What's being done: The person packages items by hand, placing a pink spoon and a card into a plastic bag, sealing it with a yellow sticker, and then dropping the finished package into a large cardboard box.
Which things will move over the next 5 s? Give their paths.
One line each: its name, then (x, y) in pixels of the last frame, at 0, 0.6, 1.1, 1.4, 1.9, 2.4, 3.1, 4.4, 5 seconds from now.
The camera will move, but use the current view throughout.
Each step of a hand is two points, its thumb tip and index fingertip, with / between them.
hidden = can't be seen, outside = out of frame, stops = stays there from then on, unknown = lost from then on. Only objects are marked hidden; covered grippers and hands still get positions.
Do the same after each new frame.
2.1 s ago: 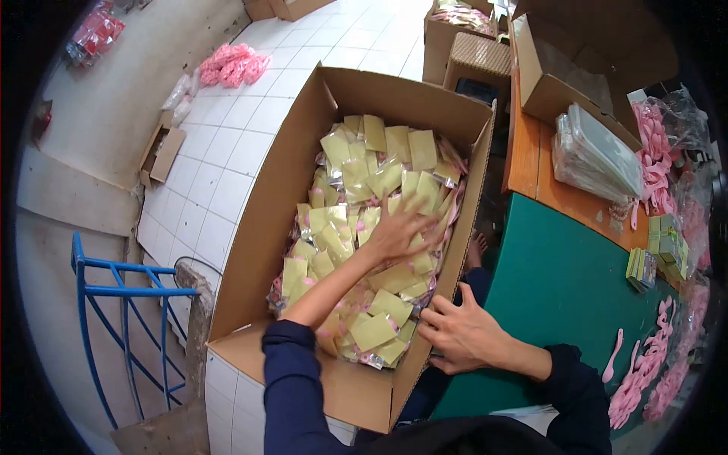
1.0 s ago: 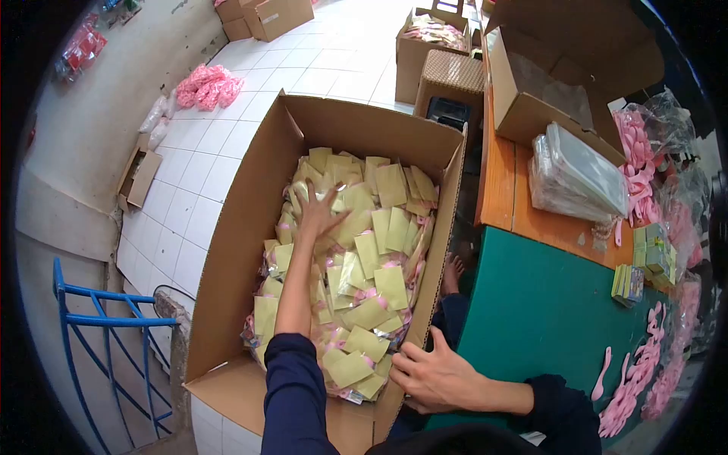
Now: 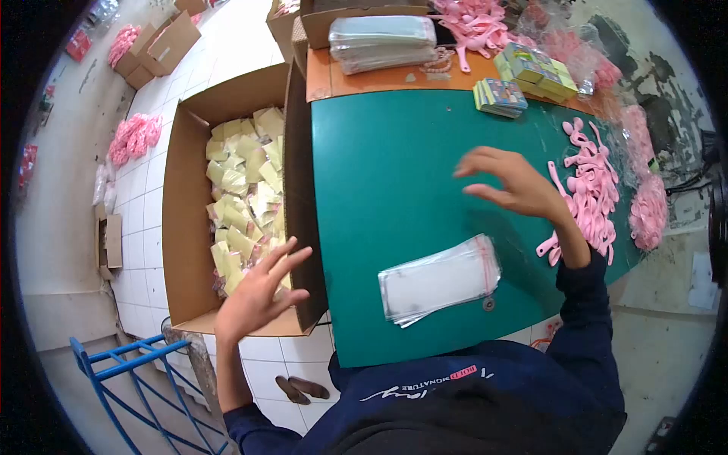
pink plastic spoon: hidden (579, 208) (579, 208) (579, 208) (579, 208) (517, 212) (542, 113) (440, 136) (454, 145)
clear plastic bag: hidden hidden hidden (456, 280) (458, 275) (446, 232) (464, 146) (430, 132) (438, 144)
picture card with yellow back: (505, 93) (505, 93) (505, 93) (505, 93) (505, 93) (505, 93) (505, 93) (494, 92) (483, 127)
pile of pink spoons: (586, 205) (582, 204) (559, 192) (547, 173) (542, 169) stops
left hand: (306, 295)/(308, 249) (477, 293)/(494, 242) (457, 282)/(457, 244) (454, 274)/(460, 252) (449, 267)/(455, 253) (449, 237)/(443, 233) (465, 155)/(462, 136) (423, 118)/(432, 132) (434, 127)/(439, 142)
right hand: (470, 195)/(466, 178) (579, 230)/(581, 210) (553, 196)/(576, 184) (542, 214)/(569, 182) (636, 195)/(625, 165) (492, 226)/(481, 214) (527, 103)/(527, 95) (516, 90)/(513, 84) (508, 120)/(508, 112)

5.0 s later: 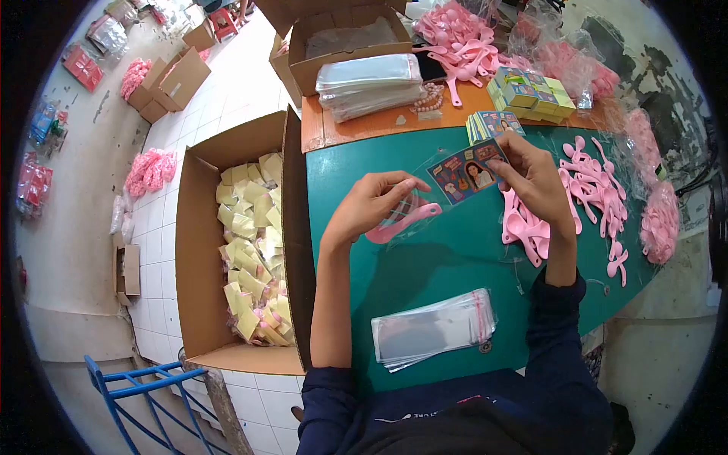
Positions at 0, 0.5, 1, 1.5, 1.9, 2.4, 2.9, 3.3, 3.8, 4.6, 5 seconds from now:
pink plastic spoon: (403, 224) (416, 236) (429, 211) (425, 215) (422, 218) (419, 221) (426, 221) (428, 222) (427, 228) (379, 176) (379, 176)
clear plastic bag: (419, 198) (435, 219) (437, 197) (404, 200) (402, 202) (403, 204) (413, 209) (414, 214) (409, 204) (379, 155) (379, 155)
picture card with yellow back: (468, 172) (449, 204) (429, 191) (403, 181) (401, 191) (402, 190) (406, 193) (409, 197) (408, 200) (381, 148) (381, 148)
left hand: (414, 181)/(422, 193) (435, 202)/(438, 193) (397, 211)/(403, 173) (392, 227)/(377, 202) (392, 235)/(371, 209) (395, 238)/(367, 207) (400, 233)/(415, 230) (402, 246)/(402, 235) (400, 234)/(393, 230) (450, 312)/(447, 291) (448, 306)/(444, 298)
right hand: (491, 163)/(491, 155) (461, 208)/(463, 201) (458, 194)/(464, 193) (418, 245)/(415, 225) (407, 260)/(408, 246) (417, 272)/(422, 263) (467, 243)/(467, 202) (437, 234)/(438, 226) (432, 223)/(437, 221) (535, 253)/(543, 236) (531, 257)/(535, 243)

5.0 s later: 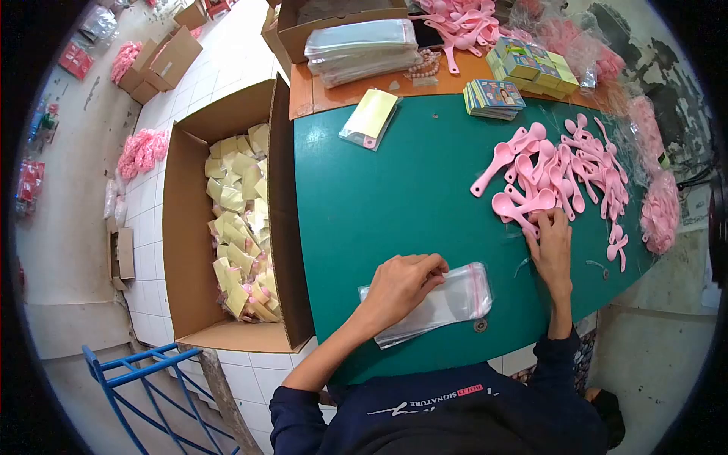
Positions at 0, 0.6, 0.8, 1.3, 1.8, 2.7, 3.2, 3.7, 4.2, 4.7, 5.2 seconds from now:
pink plastic spoon: (513, 213) (521, 211) (495, 237) (466, 253) (425, 240) (398, 246) (410, 255) (415, 272) (416, 227) hidden hidden
clear plastic bag: (441, 296) (431, 261) (437, 257) (447, 255) (426, 231) (408, 215) (421, 241) (429, 257) (422, 213) (407, 174) (402, 174)
picture card with yellow back: (498, 94) (498, 94) (498, 94) (498, 94) (498, 94) (502, 91) (458, 214) (436, 246) (419, 206) (400, 150) (403, 156)
left hand: (442, 280)/(438, 272) (425, 264)/(419, 244) (429, 265)/(423, 244) (445, 257)/(447, 227) (421, 216)/(438, 227) (397, 207)/(424, 213) (416, 219)/(423, 231) (438, 238)/(439, 202) (391, 231)/(384, 180) (379, 205)/(369, 182) (356, 209)/(354, 188)
right hand: (530, 232)/(535, 218) (539, 230)/(541, 218) (538, 233)/(532, 226) (502, 234)/(502, 224) (457, 244)/(451, 211) (524, 88)/(529, 83) (488, 196)/(490, 184) (453, 248)/(462, 230) (449, 206)/(460, 200) (423, 212)/(421, 182) (393, 229)/(395, 214)

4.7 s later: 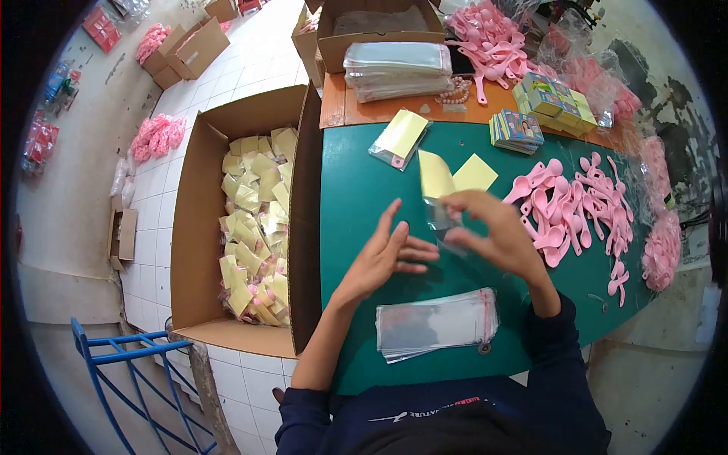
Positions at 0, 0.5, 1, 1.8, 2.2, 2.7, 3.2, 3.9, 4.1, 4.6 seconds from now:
pink plastic spoon: hidden hidden hidden (434, 234) (444, 232) (443, 239) (441, 239) (423, 206) hidden hidden
clear plastic bag: (440, 199) (430, 196) (427, 204) (425, 214) (431, 211) (428, 207) (426, 207) (422, 172) (398, 139) (398, 139)
picture card with yellow back: (436, 175) (432, 179) (429, 187) (425, 199) (430, 198) (427, 203) (426, 203) (422, 168) (397, 134) (397, 134)
pink plastic spoon: (515, 191) (515, 191) (515, 191) (515, 191) (515, 191) (515, 191) (515, 191) (515, 191) (515, 205) (516, 263)
left hand: (406, 224)/(396, 201) (381, 225)/(381, 204) (395, 231)/(393, 212) (414, 238)/(425, 231) (411, 250)/(413, 232) (421, 249)/(411, 245) (416, 240)/(403, 233) (408, 197)/(404, 170) (432, 206)/(427, 190) (458, 296)/(456, 288)
right hand: (450, 236)/(450, 207) (414, 249)/(418, 235) (413, 259)/(417, 249) (553, 181)/(559, 159) (447, 245)/(451, 237) (451, 236)/(453, 234) (450, 235)/(446, 225) (487, 220)/(477, 203) (514, 222)/(502, 210) (531, 250)/(537, 227)

